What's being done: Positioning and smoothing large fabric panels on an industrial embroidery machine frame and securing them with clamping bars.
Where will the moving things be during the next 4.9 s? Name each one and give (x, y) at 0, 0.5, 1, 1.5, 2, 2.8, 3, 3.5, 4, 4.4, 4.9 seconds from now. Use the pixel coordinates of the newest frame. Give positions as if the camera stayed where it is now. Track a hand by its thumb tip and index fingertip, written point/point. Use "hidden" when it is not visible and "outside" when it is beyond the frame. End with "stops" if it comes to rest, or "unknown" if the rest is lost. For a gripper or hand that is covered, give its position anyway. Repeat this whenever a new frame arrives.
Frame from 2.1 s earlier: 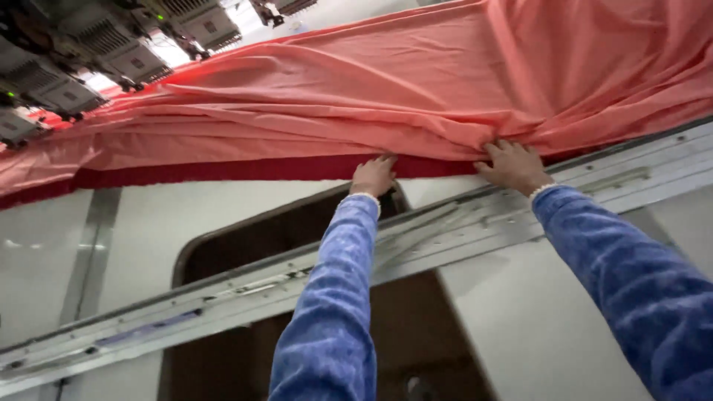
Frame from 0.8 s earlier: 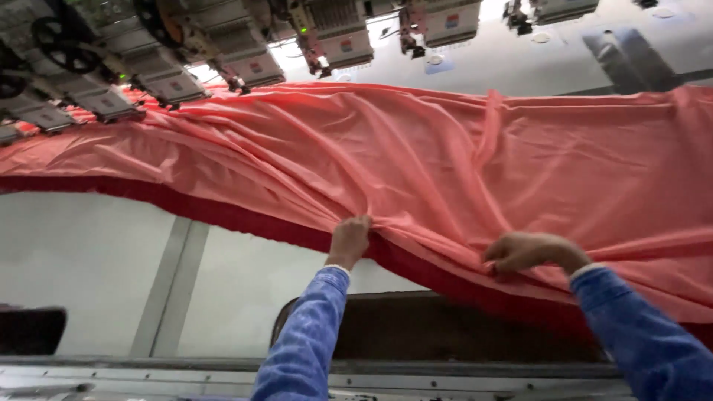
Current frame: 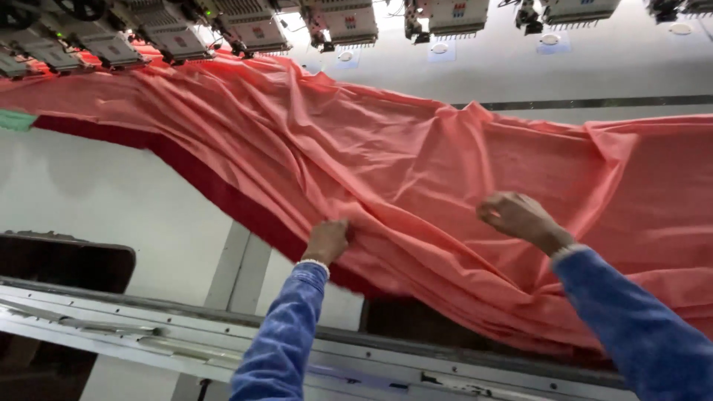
long coral and mauve fabric with red and green edging: (407, 200) (345, 214) (265, 215) (252, 268) (217, 283) (243, 289) (288, 287) (360, 276) (383, 240) (406, 258) (422, 265)
left hand: (340, 237)/(347, 229) (232, 227)/(244, 213) (167, 306)/(166, 300) (159, 374)/(157, 363) outside outside outside/(162, 397) (248, 386)/(235, 366) (401, 264)/(398, 266) (440, 165)/(426, 166) (444, 181)/(448, 190)
right hand: (481, 217)/(479, 213) (364, 267)/(360, 269) (207, 321)/(212, 304) (216, 386)/(217, 384) outside outside outside outside/(345, 400) (418, 246)/(421, 223) (425, 232)/(424, 224) (459, 182)/(463, 181)

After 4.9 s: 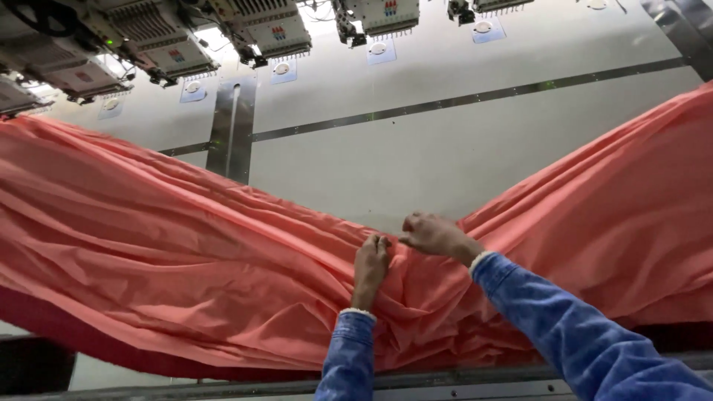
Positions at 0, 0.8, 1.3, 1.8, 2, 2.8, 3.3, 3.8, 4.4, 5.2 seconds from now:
long coral and mauve fabric with red and green edging: (384, 301) (398, 338) (392, 338) (378, 297) (392, 310) (392, 310) (392, 310) (392, 310) (392, 310) outside
left hand: (384, 238)/(390, 244) (385, 249)/(378, 259) (379, 215)/(372, 211) (360, 182)/(357, 180) (327, 169)/(326, 164) (395, 174)/(399, 175) (325, 171)/(334, 166) (396, 240)/(399, 258) (351, 294)/(362, 301) outside
right hand: (399, 239)/(405, 232) (410, 313)/(408, 308) (404, 314)/(394, 304) (394, 273)/(401, 271) (387, 193)/(382, 205) (385, 139)/(373, 135) (400, 177)/(389, 179) (438, 192)/(428, 198) (398, 272)/(389, 273) outside

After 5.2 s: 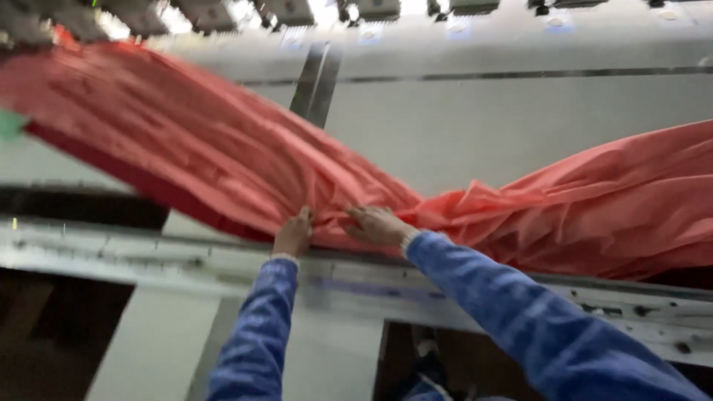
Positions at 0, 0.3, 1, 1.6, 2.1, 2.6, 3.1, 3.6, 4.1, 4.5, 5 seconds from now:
long coral and mauve fabric with red and green edging: (340, 195) (314, 244) (165, 317) (53, 309) outside outside outside outside outside outside outside
left hand: (308, 225)/(309, 210) (295, 273)/(293, 269) (192, 360)/(207, 339) (69, 340)/(85, 325) (7, 280)/(22, 270) outside outside outside outside outside outside
right hand: (347, 229)/(347, 217) (301, 306)/(316, 288) (150, 390)/(182, 378) (45, 370)/(86, 357) outside/(1, 276) outside outside outside outside outside outside

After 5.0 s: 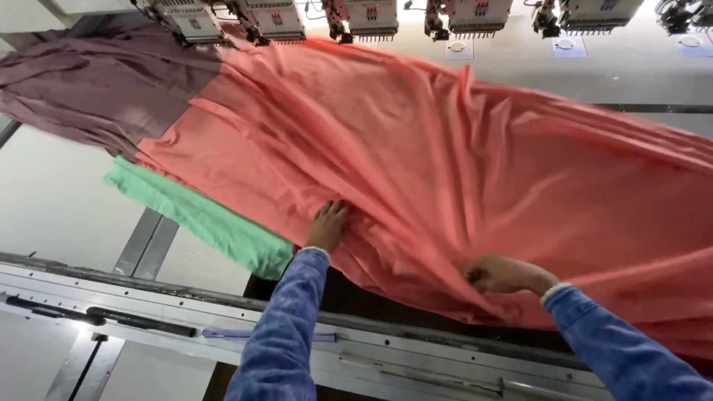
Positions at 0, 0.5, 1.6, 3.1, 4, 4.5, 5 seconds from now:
long coral and mauve fabric with red and green edging: (373, 184) (370, 190) (242, 165) (135, 217) (138, 190) (101, 191) outside
left hand: (345, 226)/(351, 205) (334, 261)/(332, 262) (236, 211)/(239, 210) (114, 272)/(127, 267) (121, 256)/(134, 258) (55, 256)/(70, 248) outside
right hand: (478, 279)/(463, 271) (482, 236)/(479, 232) (310, 211)/(315, 214) (201, 283)/(218, 276) (230, 291)/(241, 269) (184, 263)/(198, 245) (10, 267)/(25, 255)

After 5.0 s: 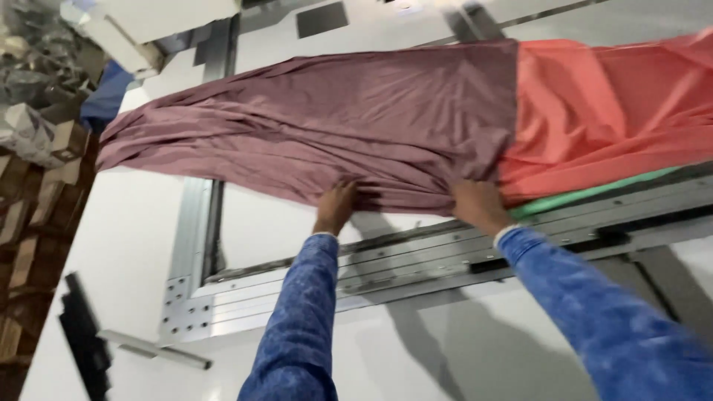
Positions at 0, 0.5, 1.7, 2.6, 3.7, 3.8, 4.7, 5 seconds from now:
long coral and mauve fabric with red and green edging: (401, 128) (205, 212) outside outside outside outside (351, 189) (351, 189)
bundle of black clamping bars: (85, 340) (85, 340) (85, 340) (85, 340) (85, 340) (85, 340) outside outside
left hand: (358, 200)/(360, 190) (142, 281)/(145, 259) outside outside outside outside outside outside
right hand: (453, 206)/(453, 195) (209, 301)/(215, 295) outside outside outside outside outside outside

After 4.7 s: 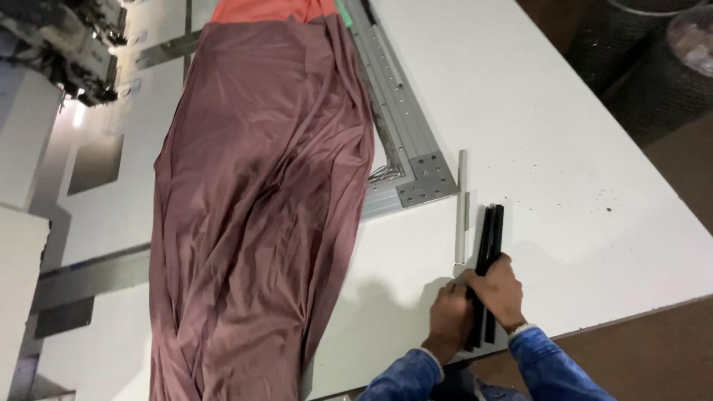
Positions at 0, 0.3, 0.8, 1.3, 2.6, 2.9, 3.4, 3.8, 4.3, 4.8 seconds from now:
long coral and mauve fabric with red and green edging: (262, 200) (262, 200) (262, 200) (262, 200) (262, 200) (262, 200) (262, 200) outside outside (66, 231)
bundle of black clamping bars: (486, 273) (476, 265) (278, 273) (48, 312) outside outside outside outside outside outside
left hand: (460, 301)/(463, 296) (460, 272)/(463, 275) (262, 285)/(272, 288) (47, 342)/(57, 327) outside outside outside outside outside (57, 276)/(52, 271)
right hand: (464, 273)/(497, 266) (464, 259)/(479, 257) (255, 282)/(278, 264) (20, 323)/(49, 312) outside outside outside outside outside (95, 251)/(123, 230)

